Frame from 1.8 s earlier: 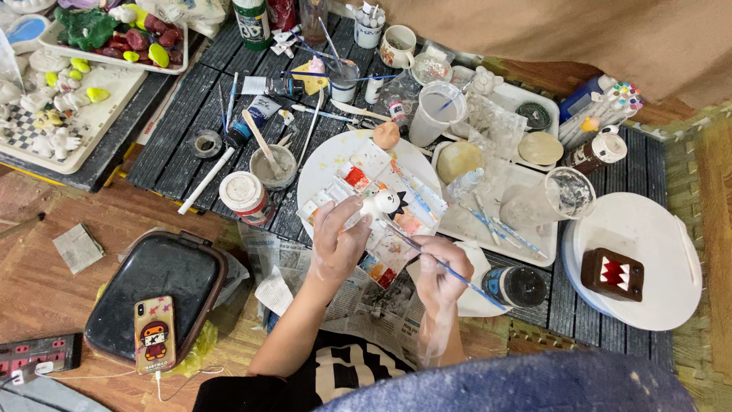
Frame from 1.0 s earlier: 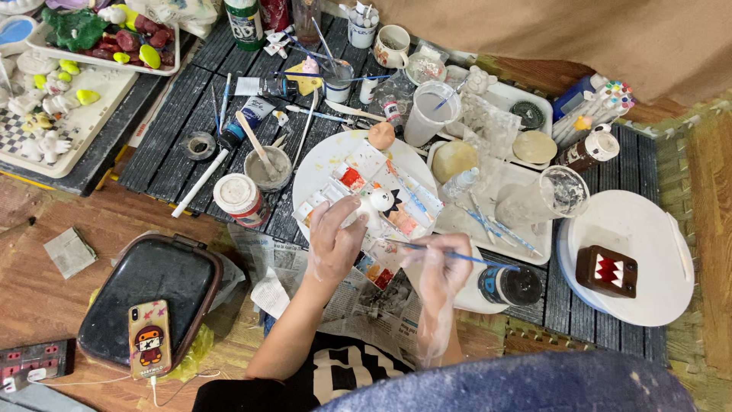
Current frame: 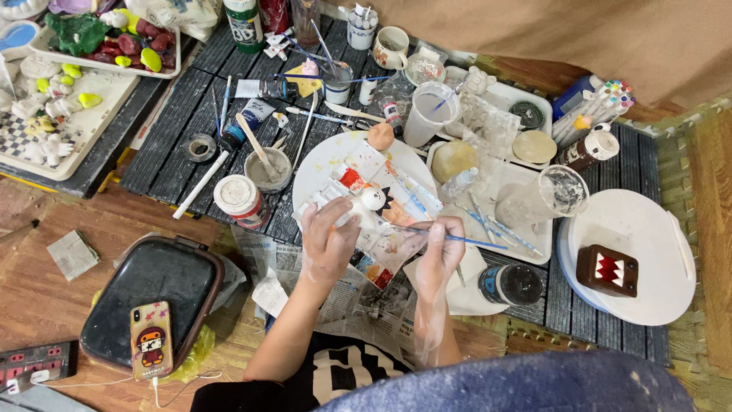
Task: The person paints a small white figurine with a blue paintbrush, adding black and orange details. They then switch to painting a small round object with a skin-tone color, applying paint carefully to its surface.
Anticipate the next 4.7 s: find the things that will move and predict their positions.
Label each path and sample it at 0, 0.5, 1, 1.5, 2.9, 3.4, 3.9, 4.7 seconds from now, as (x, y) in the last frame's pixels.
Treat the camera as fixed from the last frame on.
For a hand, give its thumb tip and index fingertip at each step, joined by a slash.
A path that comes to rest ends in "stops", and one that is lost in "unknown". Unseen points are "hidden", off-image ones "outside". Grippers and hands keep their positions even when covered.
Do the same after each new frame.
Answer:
small white figurine with black and orange details: (369, 201) (358, 204) (371, 212) (372, 214) (330, 208) (354, 217) (357, 217) (362, 217)
blue-handled paintbrush: (455, 238) (484, 240) (475, 253) (439, 253) (471, 271) (431, 276) (431, 269) (442, 271)
left hand: (356, 220)/(349, 227) (360, 221)/(342, 211) (364, 227)/(366, 212) (365, 232)/(366, 212) (321, 224)/(324, 207) (345, 231)/(348, 220) (352, 234)/(354, 219) (354, 232)/(356, 218)
right hand: (439, 222)/(432, 225) (473, 227)/(462, 228) (468, 244)/(461, 240) (423, 240)/(425, 238) (458, 256)/(452, 256) (417, 270)/(414, 263) (421, 265)/(414, 258) (424, 264)/(419, 256)

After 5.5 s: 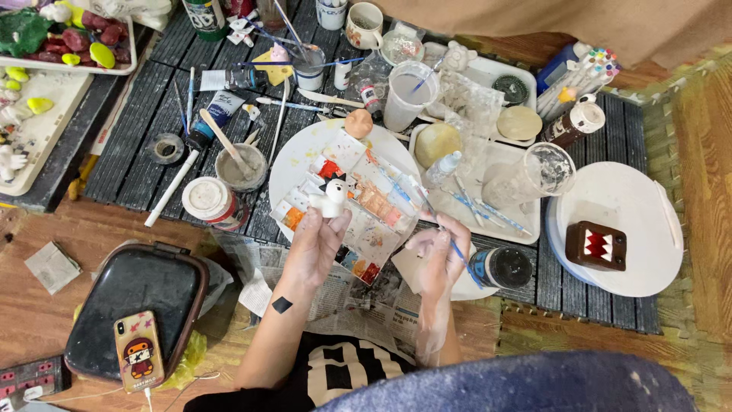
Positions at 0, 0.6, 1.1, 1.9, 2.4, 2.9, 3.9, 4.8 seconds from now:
small white figurine with black and orange details: (332, 197) (361, 219) (378, 225) (390, 150) stops
blue-handled paintbrush: (451, 241) (422, 220) (437, 224) (408, 146) (412, 169) (468, 259) (459, 269) (469, 267)
left hand: (312, 210)/(330, 198) (351, 231)/(352, 218) (363, 239)/(364, 206) (278, 244)/(271, 227) (290, 246)/(281, 228) (317, 248)/(292, 223) (325, 256)/(284, 213) (322, 251)/(272, 213)
right hand: (446, 234)/(442, 221) (385, 226)/(407, 221) (393, 232)/(421, 219) (393, 157)/(401, 140) (391, 166)/(404, 144) (456, 253)/(451, 249) (444, 264)/(448, 263) (466, 264)/(468, 260)

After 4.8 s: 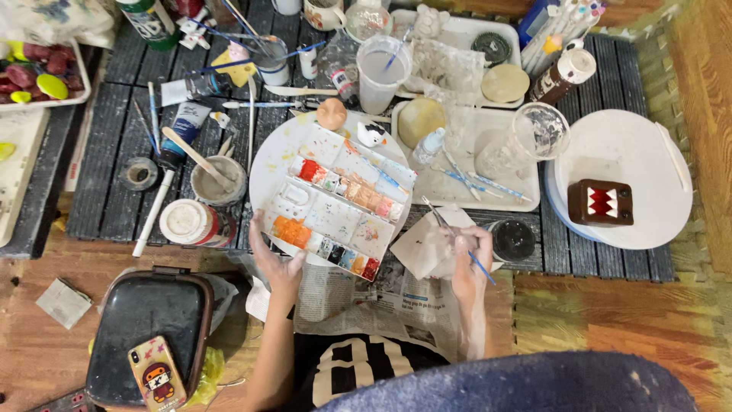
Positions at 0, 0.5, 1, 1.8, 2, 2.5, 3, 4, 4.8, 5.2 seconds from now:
blue-handled paintbrush: (461, 244) (441, 206) (383, 122) (282, 16) (268, 37) outside outside stops
long grey-handled paintbrush: hidden hidden hidden hidden hidden (257, 42) (260, 18) (215, 2) (413, 48) (509, 168)
left hand: (309, 250)/(251, 218) (295, 246)/(267, 225) (288, 234)/(269, 217) outside outside/(197, 4) outside/(235, 32) outside/(252, 34) outside (346, 101)/(344, 59) (327, 123)/(323, 74)
right hand: (460, 240)/(462, 235) (462, 233)/(461, 226) (371, 114)/(369, 109) (296, 13)/(295, 16) (293, 31)/(292, 36) outside (330, 18)/outside (285, 9)/(284, 4) (456, 56)/(427, 59) (521, 146)/(496, 146)

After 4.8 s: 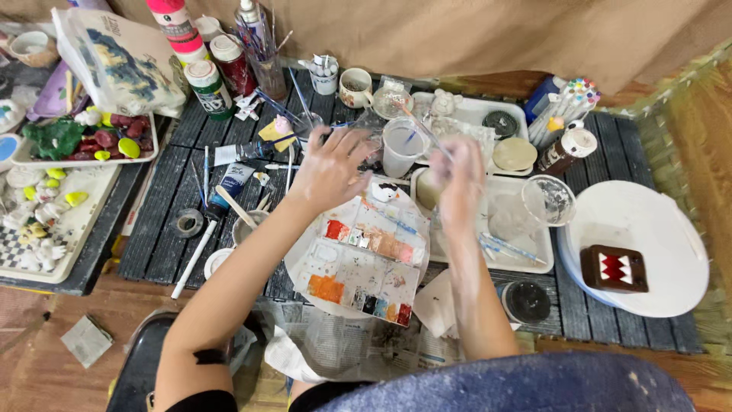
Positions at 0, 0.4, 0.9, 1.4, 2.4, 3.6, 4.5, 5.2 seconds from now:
round skin-tone figurine: (345, 170) (345, 170) (345, 196) (328, 274) (306, 297) (358, 304) (398, 296) (272, 314)
long grey-handled paintbrush: (428, 135) (514, 237) (437, 254) (424, 241) (472, 269) (403, 269) (408, 260) (393, 233)
round white paint-flecked turntable: (357, 248) (357, 248) (357, 248) (348, 227) (352, 237) stops
left hand: (369, 174)/(369, 142) (348, 186)/(346, 144) (338, 209)/(340, 155) (339, 295)/(318, 239) (318, 312)/(296, 260) (372, 333)/(302, 258) (401, 328)/(363, 256) (288, 337)/(237, 302)
right hand: (465, 147)/(441, 146) (524, 222)/(502, 219) (435, 273)/(433, 269) (417, 262)/(427, 257) (459, 304)/(463, 289) (385, 324)/(405, 299) (402, 314)/(416, 285) (414, 228)/(400, 229)

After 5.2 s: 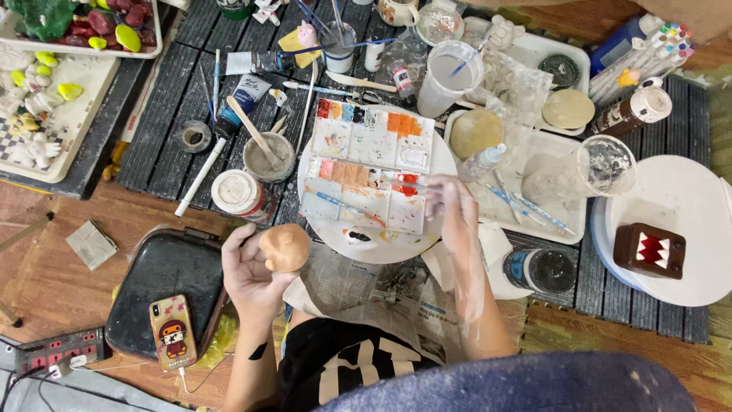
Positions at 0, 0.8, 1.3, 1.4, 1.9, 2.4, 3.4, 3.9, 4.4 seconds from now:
round skin-tone figurine: (285, 247) (291, 237) (313, 218) (322, 216) (364, 225) (368, 227) (365, 230) (366, 229) (376, 229)
long grey-handled paintbrush: (421, 187) (409, 193) (422, 194) (449, 218) (456, 231) (462, 251) (472, 273) (462, 259) (469, 240)
left hand: (298, 272)/(250, 228) (299, 260)/(259, 228) (305, 239)/(304, 203) (314, 237)/(311, 202) (366, 251)/(342, 207) (371, 255)/(344, 206) (362, 258)/(356, 208) (367, 255)/(359, 212) (376, 258)/(360, 213)
right hand: (447, 185)/(430, 183) (385, 188)/(388, 181) (424, 196)/(424, 191) (453, 207)/(454, 205) (468, 231)/(463, 224) (465, 247)/(453, 240) (463, 272)/(453, 259) (478, 262)/(459, 256) (475, 238)/(459, 234)

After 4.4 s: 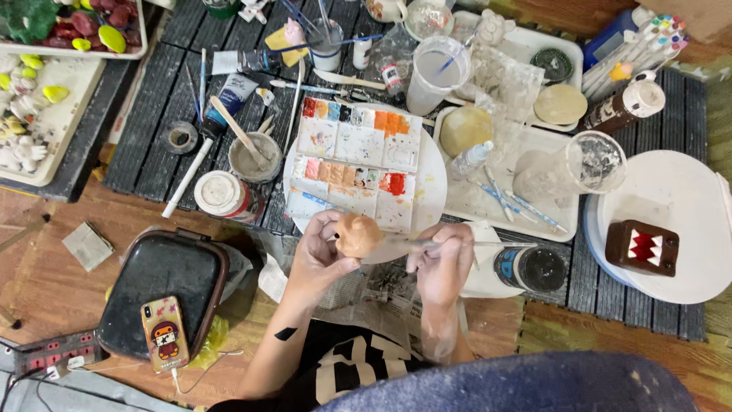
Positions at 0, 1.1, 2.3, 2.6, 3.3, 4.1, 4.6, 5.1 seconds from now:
round skin-tone figurine: (358, 235) (261, 232) (326, 232) (328, 232) (333, 237) (336, 231) (248, 224) (276, 222)
long grey-handled paintbrush: (452, 244) (388, 194) (423, 254) (421, 265) (464, 250) (438, 261) (391, 203) (383, 191)
left hand: (358, 263)/(343, 218) (268, 257)/(234, 215) (311, 254)/(322, 210) (315, 252)/(328, 212) (331, 261)/(323, 218) (318, 249)/(340, 225) (251, 244)/(241, 207) (276, 245)/(268, 203)
right hand: (457, 241)/(443, 238) (365, 189)/(368, 183) (412, 247)/(411, 244) (416, 252)/(412, 247) (443, 245)/(439, 240) (430, 251)/(422, 243) (364, 192)/(366, 184) (357, 185)/(360, 179)

